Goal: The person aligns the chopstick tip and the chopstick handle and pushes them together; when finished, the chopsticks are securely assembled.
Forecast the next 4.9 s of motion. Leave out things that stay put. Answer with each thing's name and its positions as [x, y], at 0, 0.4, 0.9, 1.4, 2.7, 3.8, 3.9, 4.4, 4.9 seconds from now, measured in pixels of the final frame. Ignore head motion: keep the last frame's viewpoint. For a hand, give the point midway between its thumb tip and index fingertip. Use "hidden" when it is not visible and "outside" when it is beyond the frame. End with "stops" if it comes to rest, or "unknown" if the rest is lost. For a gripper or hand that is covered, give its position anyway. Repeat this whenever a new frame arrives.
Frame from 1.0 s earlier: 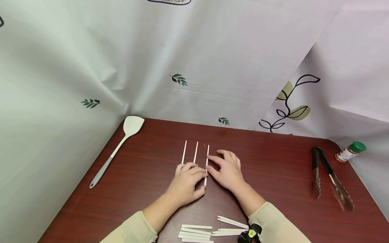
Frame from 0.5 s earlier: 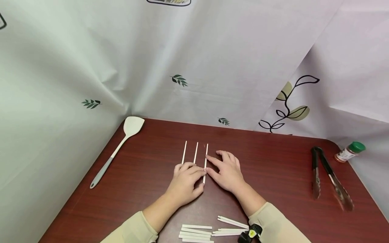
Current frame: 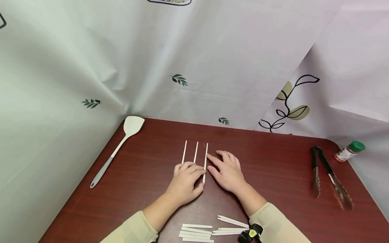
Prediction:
white chopstick handle: [198, 226] [198, 226] [198, 226] [198, 226] [198, 225] [201, 210] [201, 208] [208, 212] [211, 217]
white chopstick tip: [233, 221] [233, 221] [233, 221] [234, 221] [237, 225] [241, 211] [242, 209] [241, 215] [239, 219]
left hand: [202, 179] [203, 181] [203, 206] [202, 211] [201, 228] [202, 215] [202, 212] [209, 216] [212, 223]
right hand: [206, 162] [214, 165] [226, 192] [219, 230] [226, 233] [230, 211] [230, 211] [228, 218] [224, 222]

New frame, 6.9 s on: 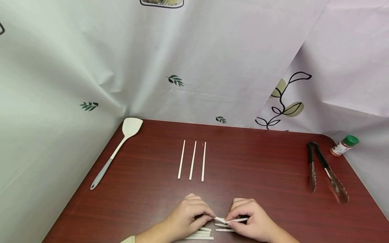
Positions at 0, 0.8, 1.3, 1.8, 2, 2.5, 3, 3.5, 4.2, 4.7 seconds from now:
white chopstick handle: [212, 217] [209, 211] [210, 213] [210, 215] [209, 213] [220, 200] [220, 195] [220, 190] [216, 179] [213, 171]
white chopstick tip: [239, 220] [237, 212] [237, 215] [237, 216] [237, 214] [240, 188] [237, 174] [226, 166] [217, 158] [212, 151]
left hand: [212, 221] [211, 217] [211, 220] [211, 222] [211, 216] [213, 210] [216, 209] [219, 202] [215, 189] [213, 179]
right hand: [225, 228] [222, 216] [221, 220] [221, 221] [222, 217] [238, 186] [236, 174] [224, 165] [214, 166] [211, 162]

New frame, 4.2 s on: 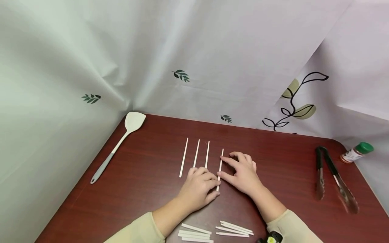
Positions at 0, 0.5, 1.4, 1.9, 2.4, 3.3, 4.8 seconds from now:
white chopstick handle: [219, 180] [217, 172] stops
white chopstick tip: [221, 159] [217, 151] stops
left hand: [218, 191] [216, 181] [216, 180] [216, 185] [212, 210] [207, 231] [201, 233]
right hand: [217, 167] [215, 162] [216, 160] [223, 163] [228, 181] [223, 227] [227, 231]

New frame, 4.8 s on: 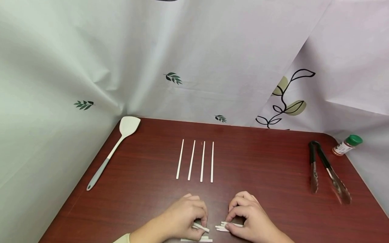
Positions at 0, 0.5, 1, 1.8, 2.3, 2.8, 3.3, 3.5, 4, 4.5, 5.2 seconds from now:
white chopstick handle: [196, 225] [198, 216] [205, 210] [210, 215] [210, 217] [209, 217] [210, 215] [215, 205] [220, 199] [225, 194] [224, 181]
white chopstick tip: [236, 225] [239, 210] [239, 213] [237, 219] [236, 220] [236, 221] [237, 217] [241, 203] [244, 183] [237, 171] [225, 159]
left hand: [199, 232] [203, 221] [209, 215] [214, 221] [214, 223] [211, 226] [213, 222] [210, 213] [209, 214] [220, 208] [224, 192]
right hand: [225, 229] [226, 214] [225, 214] [222, 223] [221, 223] [220, 225] [223, 219] [230, 208] [246, 181] [235, 169] [223, 165]

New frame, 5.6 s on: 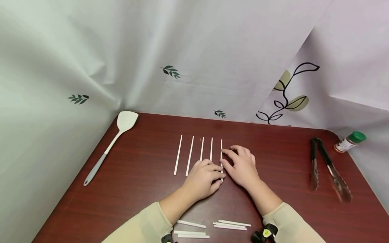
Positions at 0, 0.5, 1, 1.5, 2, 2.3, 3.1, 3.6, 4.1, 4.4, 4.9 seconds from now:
white chopstick handle: [191, 223] [191, 223] [191, 223] [191, 223] [191, 223] [191, 223] [185, 223] [188, 222] [190, 220] [188, 215] [191, 212]
white chopstick tip: [235, 223] [235, 223] [235, 223] [235, 223] [235, 223] [235, 223] [229, 226] [231, 229] [230, 229] [237, 218] [238, 215]
left hand: [222, 180] [221, 179] [220, 179] [217, 179] [207, 196] [204, 215] [200, 228] [200, 226] [201, 227] [201, 219] [201, 210]
right hand: [220, 157] [220, 157] [220, 157] [223, 160] [229, 173] [228, 186] [221, 228] [223, 233] [225, 232] [226, 217] [224, 214]

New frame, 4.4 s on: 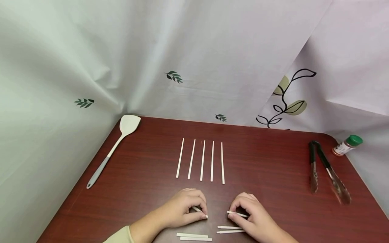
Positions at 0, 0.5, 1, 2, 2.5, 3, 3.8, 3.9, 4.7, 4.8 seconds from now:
white chopstick handle: [197, 209] [198, 206] [204, 212] [208, 217] [209, 218] [211, 217] [210, 217] [210, 216] [225, 208] [225, 208]
white chopstick tip: [241, 215] [241, 212] [240, 214] [238, 219] [237, 218] [238, 218] [237, 219] [238, 217] [245, 188] [245, 188]
left hand: [204, 220] [203, 212] [210, 217] [214, 224] [214, 224] [216, 223] [214, 224] [214, 221] [219, 220] [220, 220]
right hand: [228, 219] [227, 216] [224, 217] [222, 224] [222, 224] [222, 224] [222, 224] [224, 221] [244, 186] [245, 186]

